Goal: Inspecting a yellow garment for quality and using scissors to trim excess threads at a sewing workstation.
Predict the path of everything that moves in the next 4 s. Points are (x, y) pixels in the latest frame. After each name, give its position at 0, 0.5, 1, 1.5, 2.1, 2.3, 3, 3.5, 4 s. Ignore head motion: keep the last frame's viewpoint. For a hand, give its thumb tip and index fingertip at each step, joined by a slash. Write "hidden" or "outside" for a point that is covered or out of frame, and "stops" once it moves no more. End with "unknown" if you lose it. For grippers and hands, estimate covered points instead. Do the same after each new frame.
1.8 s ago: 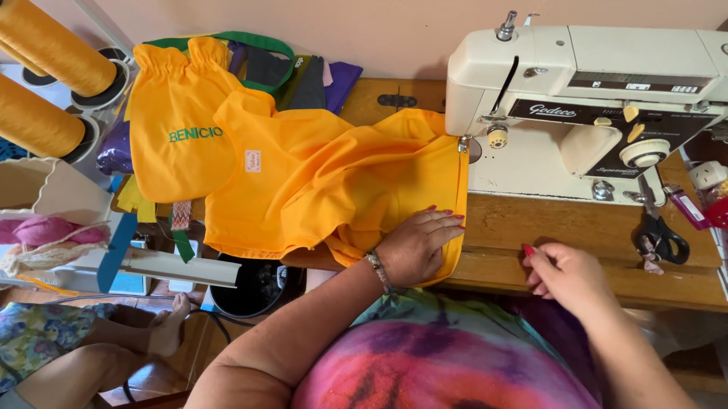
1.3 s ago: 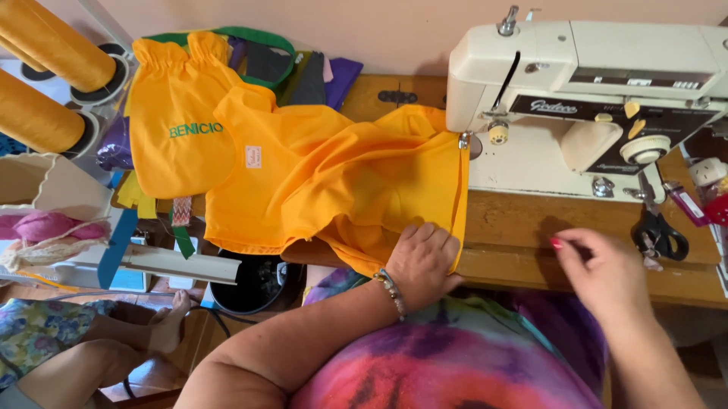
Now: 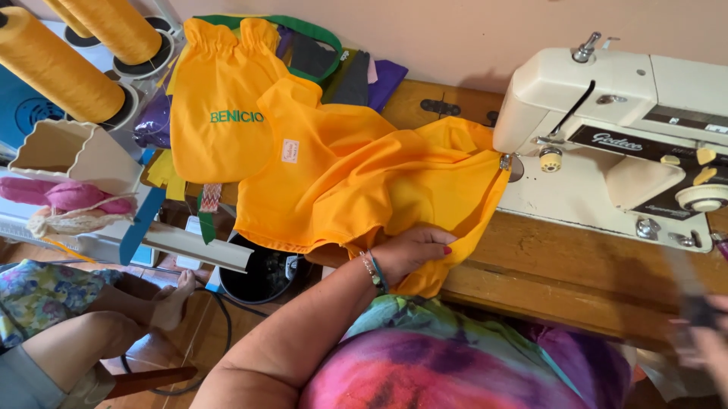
black-handled scissors: hidden (504, 313) (499, 306) (554, 278) (500, 316) (497, 314) (540, 294) (499, 309) (499, 310)
left hand: (454, 249)/(462, 244) (437, 258)/(462, 259) (437, 257)/(465, 254) (439, 258)/(465, 254) (435, 267)/(464, 260) (432, 271)/(465, 260) (429, 270)/(448, 271) (431, 270)/(463, 265) (431, 271)/(457, 269)

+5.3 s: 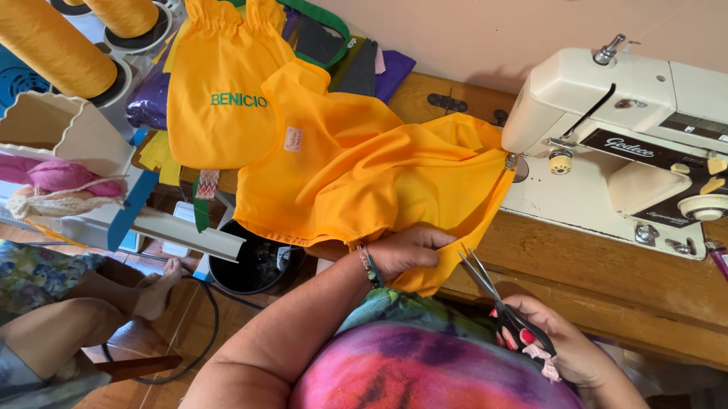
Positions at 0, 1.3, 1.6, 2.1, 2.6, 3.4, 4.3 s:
black-handled scissors: (504, 310) (602, 245) stops
left hand: (440, 267)/(466, 264) (438, 262)/(464, 252) stops
right hand: (506, 331)/(492, 317) (477, 263)/(480, 241) (469, 251)/(469, 249) (479, 248)/(479, 244) (464, 253)/(467, 250) (493, 233)/(496, 233) (470, 255)/(471, 244)

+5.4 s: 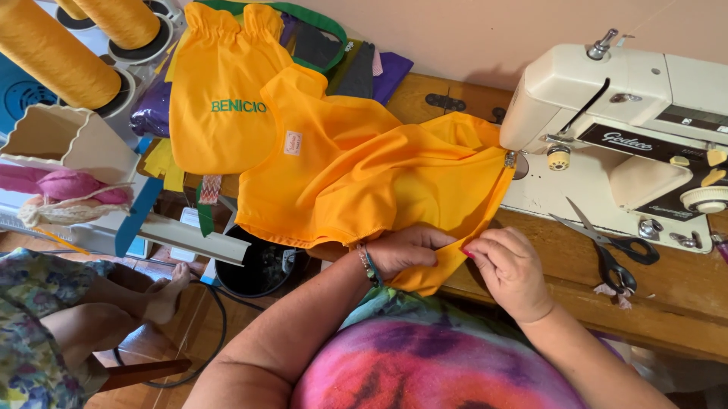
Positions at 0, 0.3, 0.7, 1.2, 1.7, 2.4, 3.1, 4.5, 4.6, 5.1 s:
black-handled scissors: (602, 242) (602, 242) (602, 242) (602, 242) (602, 242) (626, 279) (523, 285) (520, 298) (519, 296) (576, 259)
left hand: (443, 263)/(469, 249) (438, 266)/(464, 253) (438, 264)/(465, 248) (438, 266)/(466, 250) (445, 259)/(454, 262) (466, 254)/(462, 263) (463, 253)/(484, 249) (461, 253)/(483, 245) (461, 252)/(484, 245) (455, 248)/(474, 235)
right hand: (469, 247)/(467, 247) (524, 237)/(520, 244) (479, 261)/(481, 251) (484, 246)/(488, 247) (555, 241)/(559, 232) (634, 305)/(642, 263) (526, 314)/(530, 278) (509, 321)/(520, 291) (513, 319)/(522, 291) (569, 283)/(581, 259)

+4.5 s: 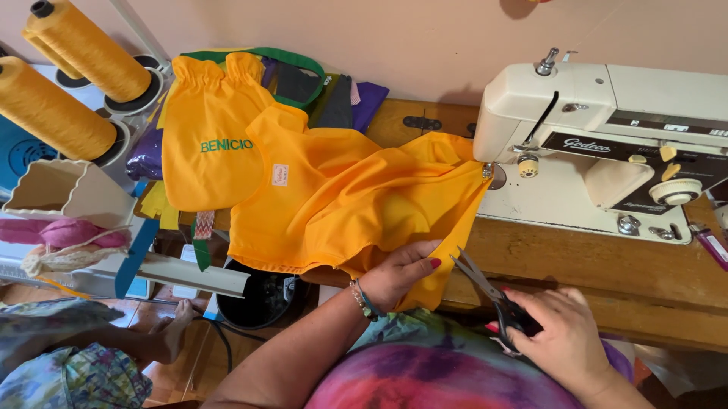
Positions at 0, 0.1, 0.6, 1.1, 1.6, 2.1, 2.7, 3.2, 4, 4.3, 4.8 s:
black-handled scissors: (499, 300) (499, 298) (550, 257) (502, 288) (493, 270) (496, 291) (481, 267) (483, 268) (642, 259) (608, 242) (608, 242)
left hand: (440, 262)/(461, 253) (440, 261)/(462, 253) (435, 258)/(454, 244) (437, 258)/(457, 245) (438, 260)/(459, 244) (435, 255)/(454, 240) (435, 261)/(458, 247) (437, 263)/(461, 250) (447, 271)/(462, 259) (447, 270)/(458, 244) (457, 298)/(470, 283)
right hand: (498, 325)/(506, 295) (502, 322)/(507, 294) (552, 282)/(561, 258) (507, 314)/(511, 283) (499, 298)/(506, 268) (491, 316)/(501, 285) (481, 291)/(490, 262) (485, 289)/(492, 264) (662, 282)/(663, 273) (476, 242)/(475, 241) (659, 272)/(678, 232)

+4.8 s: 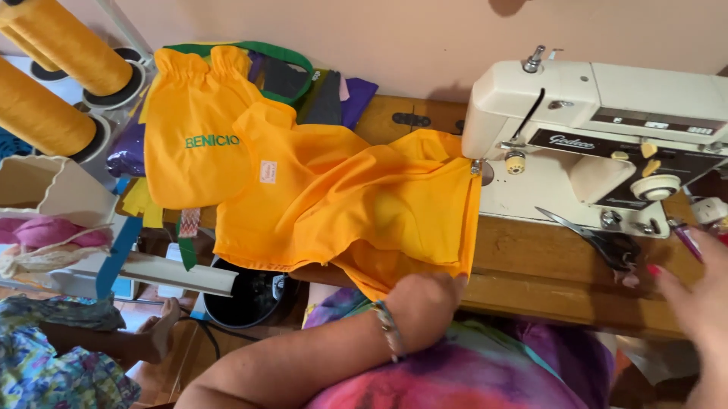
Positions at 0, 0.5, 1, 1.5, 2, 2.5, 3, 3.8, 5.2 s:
yellow sleeveless garment: (346, 202) (349, 206) (357, 207) (355, 209) (352, 210) (351, 209) (350, 205) (351, 197) (352, 178)
left hand: (450, 296)/(463, 281) (453, 259)/(442, 214) (447, 293)/(444, 239) (481, 242)/(476, 199) (482, 259)/(478, 212) (485, 258)/(476, 204) (485, 249)/(477, 197) (487, 233)/(473, 181) (495, 206)/(480, 153)
right hand: (646, 268)/(664, 229) (474, 291)/(474, 285) (463, 279)/(464, 271) (472, 292)/(466, 286) (493, 224)/(484, 207) (475, 227)/(475, 199) (476, 217)/(476, 192) (477, 215)/(476, 196) (488, 210)/(479, 197)

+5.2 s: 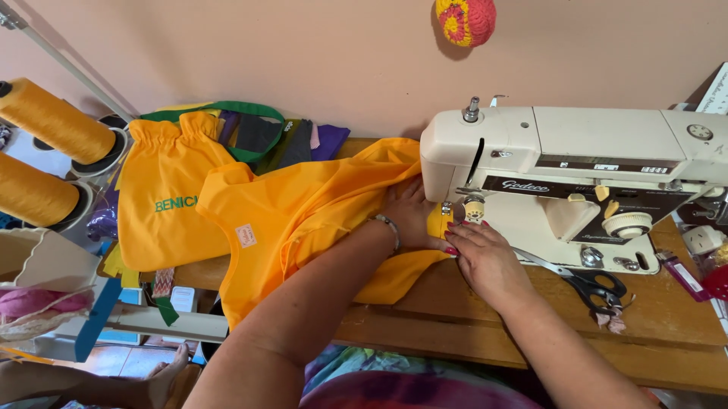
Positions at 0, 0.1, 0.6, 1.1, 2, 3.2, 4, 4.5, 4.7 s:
yellow sleeveless garment: (318, 225) (320, 222) (320, 212) (323, 217) (316, 221) (295, 183) stops
left hand: (460, 248)/(445, 191) (459, 245)/(445, 190) (456, 234)/(443, 188) (432, 277)/(433, 257) (435, 274)/(441, 240) (622, 20)/outside outside outside outside
right hand: (457, 250)/(446, 237) (457, 250)/(446, 237) (459, 244)/(452, 232) (444, 263)/(436, 252) (446, 271)/(444, 270) outside outside outside outside

